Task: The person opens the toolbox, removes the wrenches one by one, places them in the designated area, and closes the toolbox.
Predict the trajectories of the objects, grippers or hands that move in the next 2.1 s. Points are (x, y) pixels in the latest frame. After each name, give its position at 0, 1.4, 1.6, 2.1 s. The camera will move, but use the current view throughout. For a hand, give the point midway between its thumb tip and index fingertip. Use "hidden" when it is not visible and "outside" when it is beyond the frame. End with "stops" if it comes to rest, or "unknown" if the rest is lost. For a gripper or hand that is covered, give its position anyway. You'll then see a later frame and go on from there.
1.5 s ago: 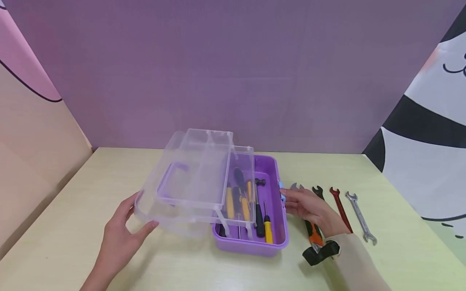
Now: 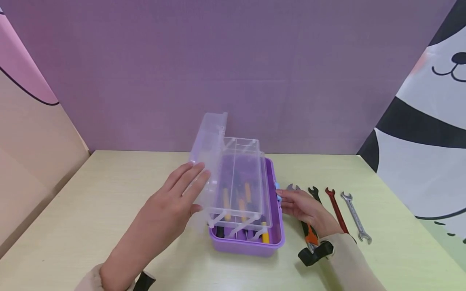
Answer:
clear toolbox lid with purple handle: (208, 162) (240, 175) (244, 181) (247, 188)
left hand: (213, 188) (254, 199) (261, 206) (272, 216)

